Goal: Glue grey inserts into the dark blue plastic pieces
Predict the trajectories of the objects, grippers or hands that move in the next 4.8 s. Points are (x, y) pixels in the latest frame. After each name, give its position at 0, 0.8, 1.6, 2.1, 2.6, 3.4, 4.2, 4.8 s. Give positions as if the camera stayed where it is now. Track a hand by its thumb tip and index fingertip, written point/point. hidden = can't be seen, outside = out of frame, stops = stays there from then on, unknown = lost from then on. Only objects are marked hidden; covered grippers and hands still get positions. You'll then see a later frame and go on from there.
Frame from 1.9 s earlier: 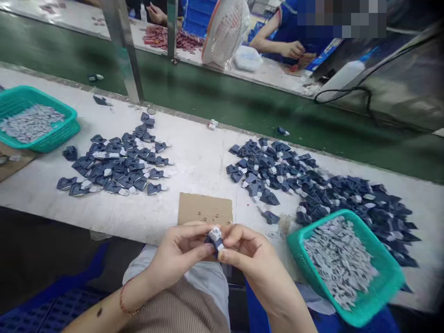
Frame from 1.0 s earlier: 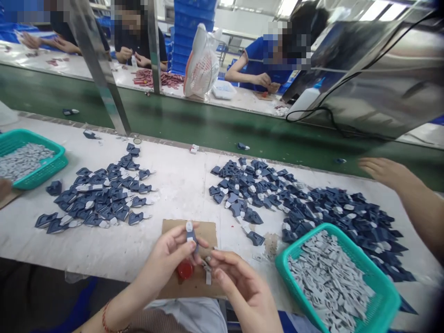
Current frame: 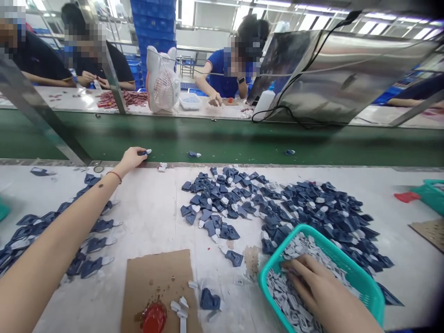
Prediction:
dark blue plastic piece with white tip: (144, 153) (90, 165) stops
dark blue plastic piece with white tip: (195, 154) (179, 154) (188, 266) (164, 321) (146, 317) (131, 325) (82, 331) outside
small grey insert: hidden (293, 273) (269, 299) (198, 300) (180, 301) (172, 304) (151, 315) (136, 326)
left hand: (149, 153)/(147, 152) (183, 155)/(183, 151) (200, 247)/(205, 249) (180, 302)/(187, 286) (164, 294)/(173, 281) (156, 294)/(165, 286) (120, 296)/(135, 287) (118, 323)/(131, 310)
right hand: (286, 269)/(283, 271) (291, 278)/(290, 273) (271, 297)/(268, 289) (202, 299)/(205, 291) (191, 311)/(179, 301) (183, 318)/(170, 309) (155, 321)/(151, 315) outside/(130, 332)

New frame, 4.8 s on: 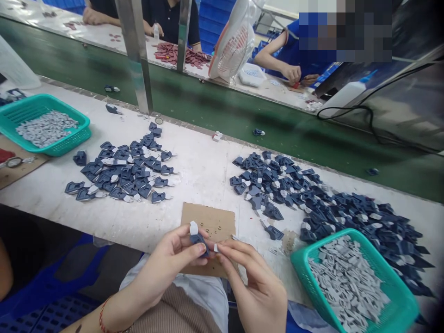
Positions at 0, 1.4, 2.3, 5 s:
dark blue plastic piece with white tip: (198, 240) (183, 240) (200, 243) (137, 94)
small grey insert: (216, 248) (206, 248) (216, 248) hidden
left hand: (210, 240)/(212, 237) (185, 240)/(185, 235) (198, 245)/(194, 235) unknown
right hand: (221, 256)/(214, 250) (210, 250)/(206, 258) (214, 249)/(214, 246) (319, 256)/(312, 259)

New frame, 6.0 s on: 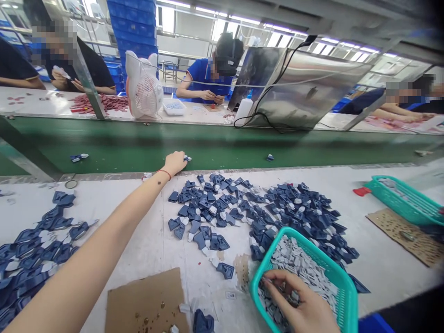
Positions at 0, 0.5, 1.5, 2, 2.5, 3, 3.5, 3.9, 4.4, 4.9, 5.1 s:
dark blue plastic piece with white tip: hidden hidden outside outside outside outside outside outside outside (93, 210) (111, 171)
dark blue plastic piece: (187, 158) (158, 198) (158, 203) stops
small grey insert: hidden (264, 301) (218, 323) outside outside outside outside outside outside hidden hidden
left hand: (189, 162)/(186, 158) (165, 198)/(162, 197) outside/(93, 315) outside outside outside outside outside outside/(125, 331) (123, 198)/(120, 188) (125, 166)/(122, 164)
right hand: (266, 281)/(264, 279) (265, 307)/(261, 306) outside/(220, 320) outside outside outside outside outside outside (278, 298)/(270, 286) (292, 289)/(282, 284)

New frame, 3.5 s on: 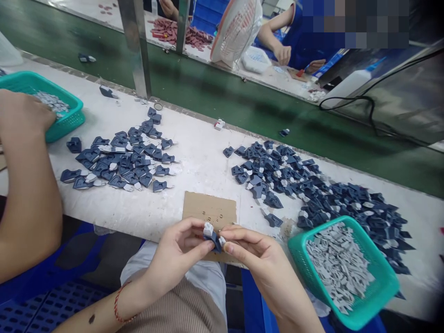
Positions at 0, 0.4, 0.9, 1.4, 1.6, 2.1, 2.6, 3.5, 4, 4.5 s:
dark blue plastic piece with white tip: (212, 237) (214, 238) (224, 228) (246, 116) (235, 96) (242, 93) stops
dark blue plastic piece with white tip: (284, 132) (284, 132) (284, 132) (284, 132) (284, 132) (284, 132) (380, 90) (215, 196) (190, 223) (184, 225)
small grey insert: hidden hidden hidden hidden hidden hidden hidden (319, 248) (313, 256) (313, 260)
left hand: (215, 244)/(210, 232) (216, 244)/(213, 232) (232, 239)/(228, 214) (216, 131)/(212, 123) (215, 105)/(210, 102) (238, 109)/(236, 104) (256, 110)/(252, 109) (224, 197)/(224, 189) (202, 225)/(201, 215) (193, 225)/(193, 215)
right hand: (223, 241)/(221, 235) (221, 246)/(220, 241) (226, 236)/(226, 233) (347, 256)/(331, 249) (351, 260)/(334, 255) (327, 247)/(314, 249) (329, 252)/(315, 252) (324, 251)/(317, 243) (321, 267)/(309, 258) (323, 267)/(310, 260)

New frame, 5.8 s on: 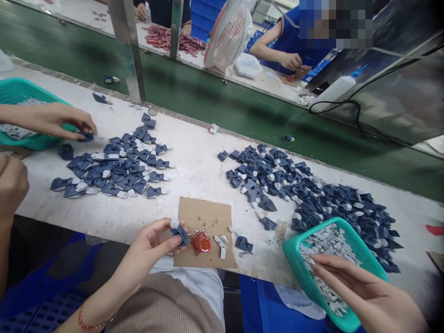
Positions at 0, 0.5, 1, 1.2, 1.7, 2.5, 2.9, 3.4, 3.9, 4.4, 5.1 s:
dark blue plastic piece with white tip: (179, 232) (181, 239) (183, 237) (186, 237) (199, 240) (214, 246) (216, 192) (207, 106) (111, 72) stops
dark blue plastic piece with white tip: (289, 139) (289, 139) (289, 139) (289, 139) (289, 139) (289, 139) (289, 139) (289, 139) (284, 103) (323, 91) (210, 183)
small grey insert: (310, 262) (203, 245) (202, 242) (203, 242) (216, 245) (218, 253) (207, 197) hidden hidden hidden hidden
small grey insert: hidden hidden hidden hidden hidden hidden hidden hidden hidden (319, 257) (304, 256)
left hand: (184, 235)/(186, 224) (189, 242)/(190, 231) (190, 241)/(193, 230) (190, 240)/(193, 229) (204, 246)/(201, 234) (217, 254)/(221, 231) (215, 198)/(213, 183) (202, 108)/(199, 104) (225, 118)/(225, 111) (227, 106)/(224, 104) (201, 178)/(205, 173)
right hand: (306, 267)/(302, 260) (210, 247)/(200, 245) (209, 246)/(200, 245) (209, 246)/(199, 246) (217, 246)/(215, 240) (219, 255)/(223, 250) (253, 250)/(240, 240) (338, 262)/(319, 254) (321, 253)/(313, 256) (328, 255)/(312, 250) (305, 256)/(295, 253)

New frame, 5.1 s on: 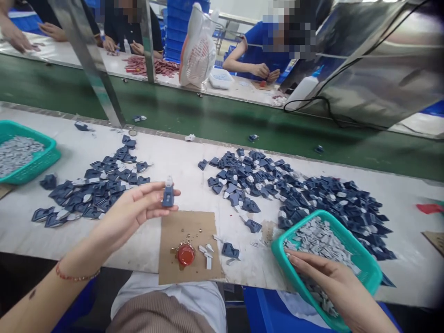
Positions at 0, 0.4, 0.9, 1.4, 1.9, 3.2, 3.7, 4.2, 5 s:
dark blue plastic piece with white tip: (169, 194) (152, 239) (150, 256) (154, 256) (162, 255) (188, 236) (162, 119) (156, 118) (145, 115)
small grey insert: (288, 253) (273, 253) (185, 256) (182, 254) (189, 251) (190, 244) hidden hidden hidden
left hand: (167, 190)/(174, 184) (153, 236)/(157, 229) (154, 254)/(155, 246) (158, 259)/(160, 247) (170, 259)/(167, 253) (200, 251)/(199, 228) (169, 122)/(165, 120) (182, 123)/(176, 120) (233, 126)/(229, 123)
right hand: (287, 254)/(281, 252) (267, 257)/(265, 250) (185, 256)/(180, 256) (183, 253)/(177, 261) (186, 253)/(189, 248) (197, 252)/(197, 247) (324, 260)/(316, 256) (314, 254)/(304, 252) (311, 248)/(297, 249)

